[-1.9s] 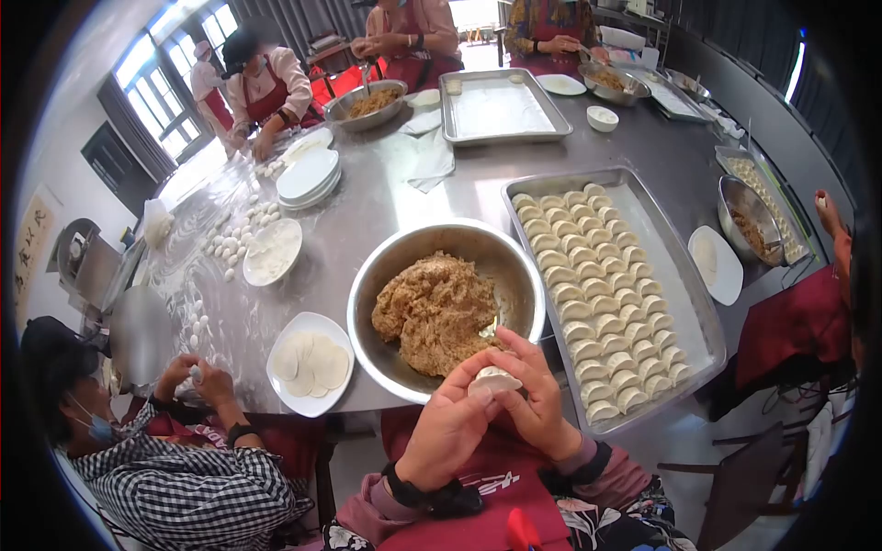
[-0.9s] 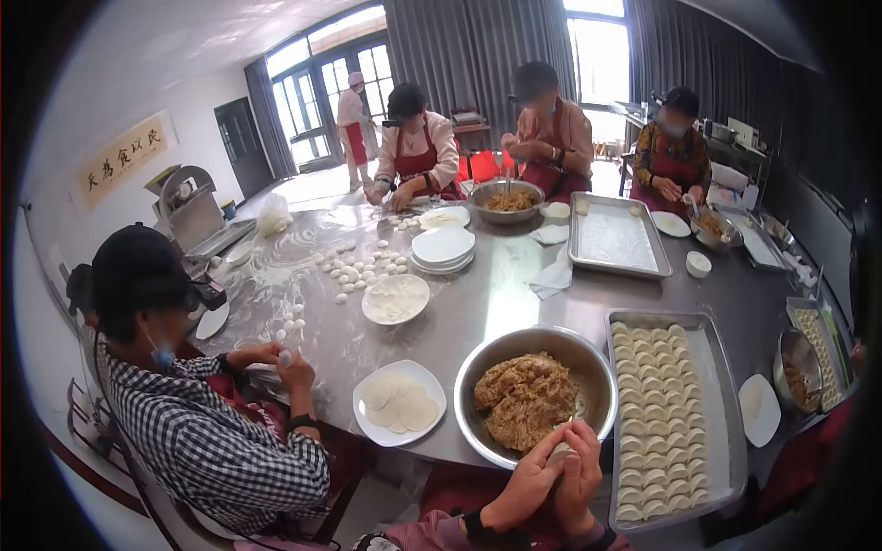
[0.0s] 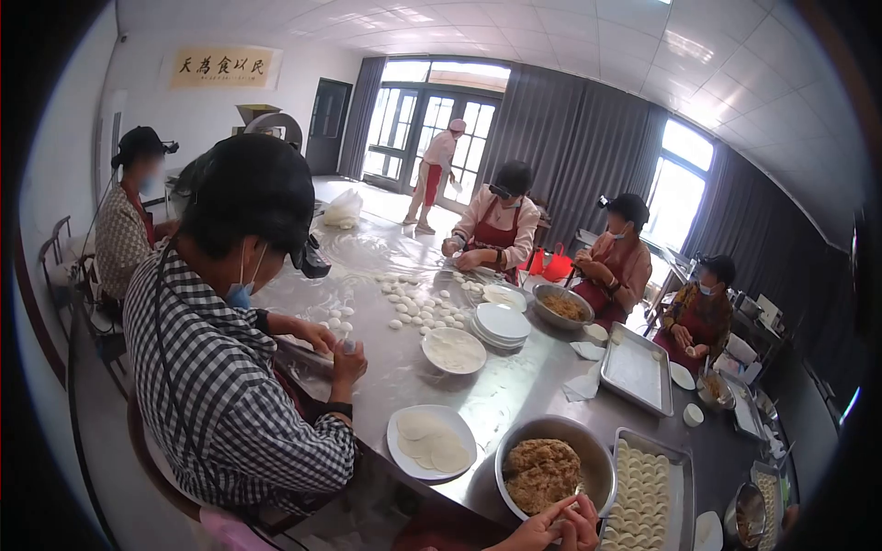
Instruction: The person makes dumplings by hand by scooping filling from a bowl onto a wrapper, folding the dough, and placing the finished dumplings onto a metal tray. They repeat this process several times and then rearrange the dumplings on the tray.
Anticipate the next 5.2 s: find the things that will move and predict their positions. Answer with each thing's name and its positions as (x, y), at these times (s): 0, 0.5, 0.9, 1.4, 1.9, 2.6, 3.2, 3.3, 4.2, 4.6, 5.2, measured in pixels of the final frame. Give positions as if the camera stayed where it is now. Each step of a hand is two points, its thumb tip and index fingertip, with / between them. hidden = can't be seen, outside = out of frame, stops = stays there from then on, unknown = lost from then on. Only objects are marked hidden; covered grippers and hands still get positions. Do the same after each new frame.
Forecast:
folded dumpling: (562, 525) (555, 519) (543, 514) (553, 520) (573, 523) (575, 524) (576, 521) (578, 520) (569, 506) (564, 510) (563, 515)
left hand: (573, 529)/(585, 495) (566, 527)/(575, 493) (549, 522)/(559, 489) (559, 524)/(568, 492) (576, 505)/(588, 502) (575, 497)/(584, 502) (572, 495)/(589, 497) (573, 494)/(590, 495) (570, 510)/(574, 488) (562, 512)/(572, 497) (563, 515)/(572, 502)
right hand: (566, 521)/(568, 511) (556, 523)/(554, 512) (542, 516)/(539, 510) (550, 518)/(556, 505) (566, 530)/(577, 514) (574, 526)/(584, 515) (573, 523)/(581, 512) (578, 520)/(584, 511) (570, 507)/(566, 497) (564, 510)/(556, 500) (565, 511)/(555, 505)

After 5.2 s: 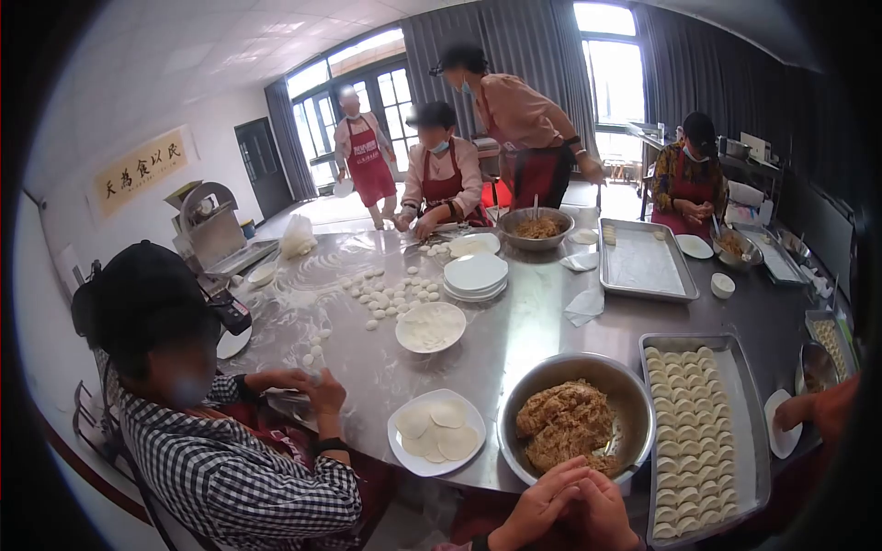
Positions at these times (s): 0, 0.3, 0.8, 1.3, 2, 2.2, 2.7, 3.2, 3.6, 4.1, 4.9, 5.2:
folded dumpling: (580, 485) (579, 489) (579, 493) (611, 471) (754, 412) (753, 397) (760, 477) (752, 494) (766, 484) (747, 499) stops
left hand: (577, 488)/(585, 468) (576, 486)/(586, 470) (576, 487)/(586, 471) (555, 485)/(564, 455) (482, 460)/(486, 452) (493, 458)/(494, 452) (514, 457)/(506, 452) (512, 458)/(502, 454) (508, 457)/(501, 452) (502, 459)/(500, 451) (504, 464)/(506, 458) (507, 465)/(507, 457)
right hand: (582, 478)/(570, 473) (574, 492)/(566, 476) (573, 499)/(566, 477) (609, 478)/(606, 459) (750, 414)/(750, 410) (748, 401)/(749, 396) (755, 483)/(755, 477) (750, 498)/(749, 491) (771, 478)/(772, 470) (748, 499)/(746, 497) (753, 500)/(753, 496) (755, 498)/(756, 489)

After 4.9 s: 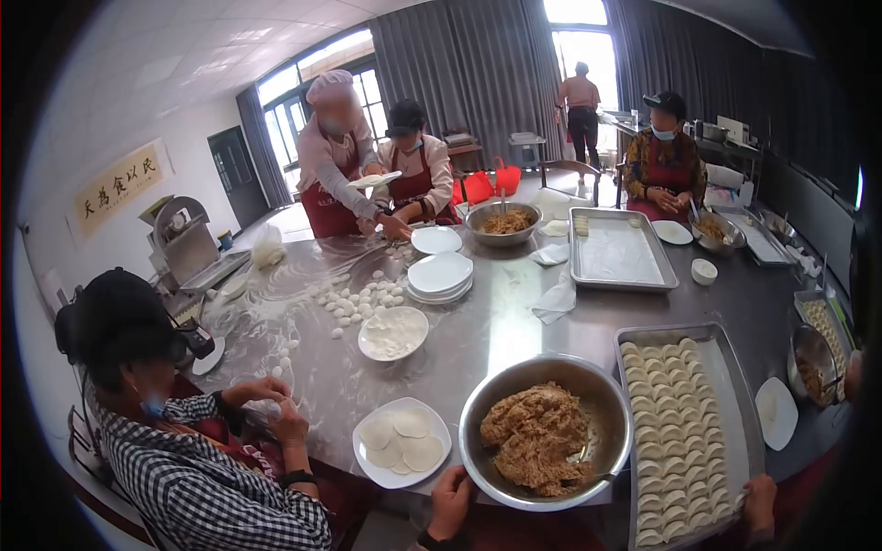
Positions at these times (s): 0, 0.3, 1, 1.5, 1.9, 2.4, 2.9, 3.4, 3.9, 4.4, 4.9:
flat metal filling spatula: (599, 479) (599, 479) (599, 479) (599, 479) (599, 479) (599, 479) (592, 480) (584, 480) (576, 480) stops
left hand: (470, 476)/(472, 469) (472, 478)/(473, 468) (469, 477)/(470, 468) (463, 473)/(467, 464) (462, 474)/(467, 465) (439, 466)/(450, 465) (533, 467)/(532, 452) (468, 460)/(462, 438) (395, 478)/(389, 464) (399, 448)/(390, 433) (404, 442)/(388, 422)
right hand: (749, 495)/(748, 491) (751, 493)/(751, 484) (687, 493)/(689, 480) (636, 489)/(648, 468) (623, 492)/(636, 472) (661, 473)/(650, 474) (561, 473)/(567, 473) (567, 477)/(569, 455) (576, 485)/(576, 482) (578, 488)/(580, 484) (587, 495)/(590, 491)

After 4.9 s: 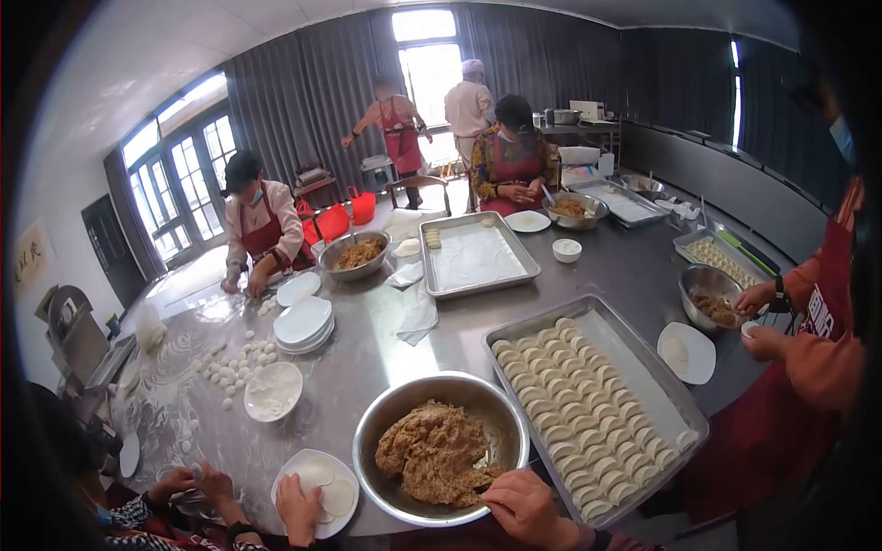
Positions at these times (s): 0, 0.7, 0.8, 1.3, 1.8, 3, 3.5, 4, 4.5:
round dumpling wrapper: (318, 472) (318, 472) (318, 472) (318, 472) (318, 478) (447, 479) (421, 490) (436, 493) (359, 489)
flat metal filling spatula: (485, 489) (496, 484) (498, 484) (498, 482) (496, 482) hidden hidden (514, 475) (514, 475)
left hand: (318, 493)/(296, 478) (321, 503)/(316, 492) (320, 502)/(316, 492) (325, 502)/(320, 497) (321, 500)/(316, 496) (405, 483)/(424, 466) (405, 493)/(420, 476) (433, 496)/(437, 478) (325, 489)/(340, 471)
right hand: (490, 499)/(489, 496) (490, 506)/(489, 504) (490, 507)/(489, 504) (491, 507)/(489, 505) (492, 508)/(490, 506) (451, 479)/(441, 470) (438, 488)/(434, 465) (446, 484)/(442, 467) (522, 464)/(525, 443)

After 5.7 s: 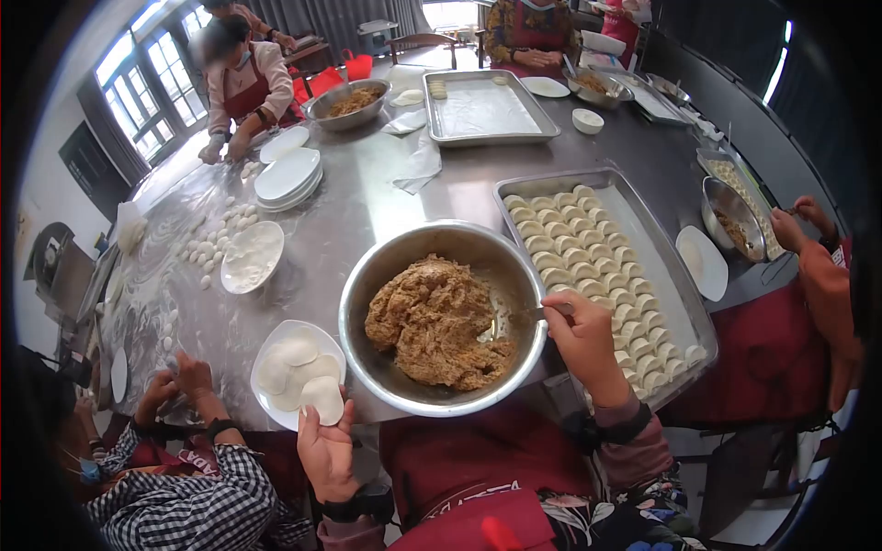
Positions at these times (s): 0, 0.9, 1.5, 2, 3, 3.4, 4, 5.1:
round dumpling wrapper: (322, 401) (342, 408) (381, 396) (424, 368) (360, 384) (368, 388) (378, 391) (392, 382)
flat metal filling spatula: (535, 314) (507, 334) (528, 328) (449, 391) (520, 332) (505, 335) (511, 341) (436, 382)
left hand: (308, 405)/(309, 385) (320, 415)/(330, 390) (343, 401)/(368, 376) (363, 374)/(420, 344) (317, 392)/(344, 366) (327, 398)/(350, 370) (340, 399)/(363, 373) (341, 390)/(383, 358)
right hand: (548, 310)/(545, 302) (520, 328)/(519, 323) (548, 323)/(539, 318) (492, 430)/(476, 423) (546, 329)/(543, 324) (523, 332)/(521, 328) (540, 327)/(530, 326) (512, 393)/(495, 386)

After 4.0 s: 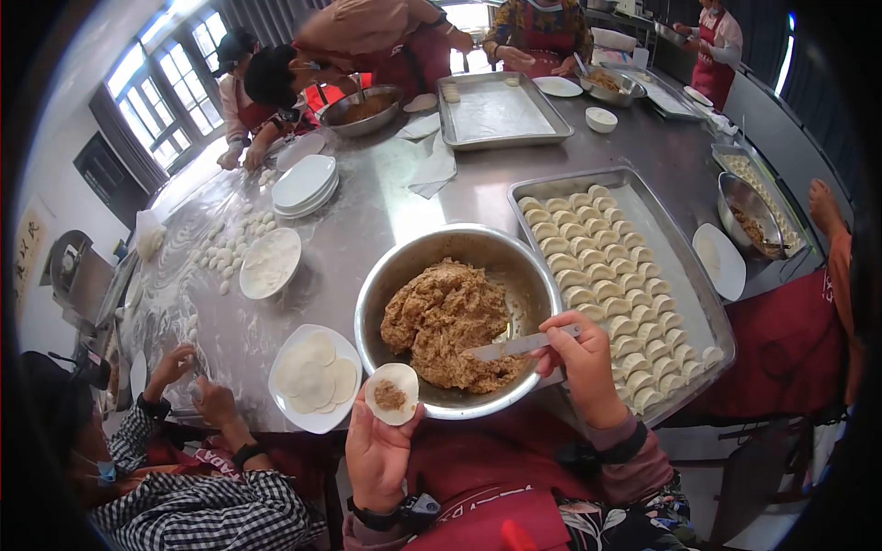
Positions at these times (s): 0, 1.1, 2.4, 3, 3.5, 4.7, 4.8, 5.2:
round dumpling wrapper: (391, 394) (404, 385) (424, 393) (432, 398) (436, 397) (426, 401) (441, 402) (467, 415)
flat metal filling spatula: (522, 344) (448, 384) (490, 371) (513, 364) (490, 384) (522, 364) (522, 364) (529, 366)
left hand: (353, 402)/(377, 376) (353, 392)/(396, 362) (369, 397)/(416, 369) (383, 395)/(426, 375) (390, 393)/(431, 374) (371, 400)/(410, 375) (388, 400)/(428, 375) (422, 405)/(465, 387)
right hand: (552, 330)/(542, 329) (520, 397)/(504, 390) (559, 350)/(542, 348) (567, 334)/(552, 335) (550, 361)/(535, 358) (542, 362)/(536, 356) (541, 364)/(540, 349) (499, 429)/(490, 423)

